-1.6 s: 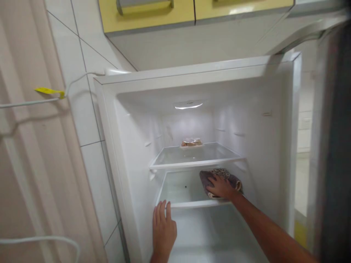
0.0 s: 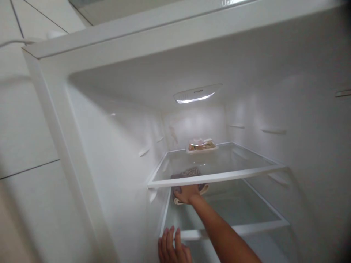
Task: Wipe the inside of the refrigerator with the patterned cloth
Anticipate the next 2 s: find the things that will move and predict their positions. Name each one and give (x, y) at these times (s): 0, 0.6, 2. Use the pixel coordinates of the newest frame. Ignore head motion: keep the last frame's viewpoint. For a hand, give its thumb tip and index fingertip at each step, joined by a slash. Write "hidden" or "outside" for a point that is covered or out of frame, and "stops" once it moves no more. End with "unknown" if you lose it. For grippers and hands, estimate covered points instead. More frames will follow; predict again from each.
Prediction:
patterned purple and beige cloth: (188, 183) (192, 201) (186, 213)
left hand: (177, 243)/(179, 230) (179, 246)/(180, 230) outside/(167, 233)
right hand: (175, 192)/(178, 181) (179, 214)/(180, 199) (164, 231)/(169, 210)

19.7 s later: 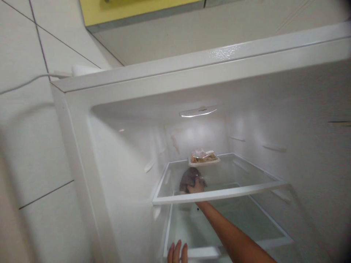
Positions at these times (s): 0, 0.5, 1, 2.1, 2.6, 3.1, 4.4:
patterned purple and beige cloth: (192, 181) (182, 197) (163, 226) (169, 183) (168, 182) (148, 233) (170, 180)

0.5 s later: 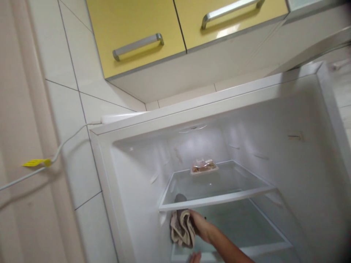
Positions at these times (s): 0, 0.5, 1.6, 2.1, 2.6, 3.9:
patterned purple and beige cloth: (186, 204) (169, 230) (175, 192) (174, 191) (158, 238) (176, 189)

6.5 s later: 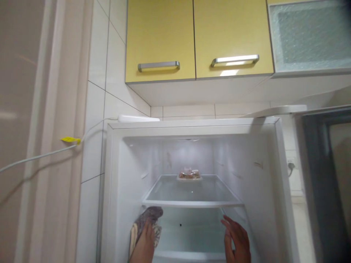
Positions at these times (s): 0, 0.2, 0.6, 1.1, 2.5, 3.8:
patterned purple and beige cloth: (145, 227) (140, 240) (128, 258) (164, 241) (152, 245) (157, 238)
left hand: (156, 245)/(163, 238) (148, 260)/(158, 250) outside (158, 235)/(165, 226) (169, 256)/(172, 230) (140, 241)/(153, 219)
right hand: (226, 233)/(222, 223) (232, 213)/(229, 201) (227, 210)/(222, 200) (228, 212)/(222, 200) stops

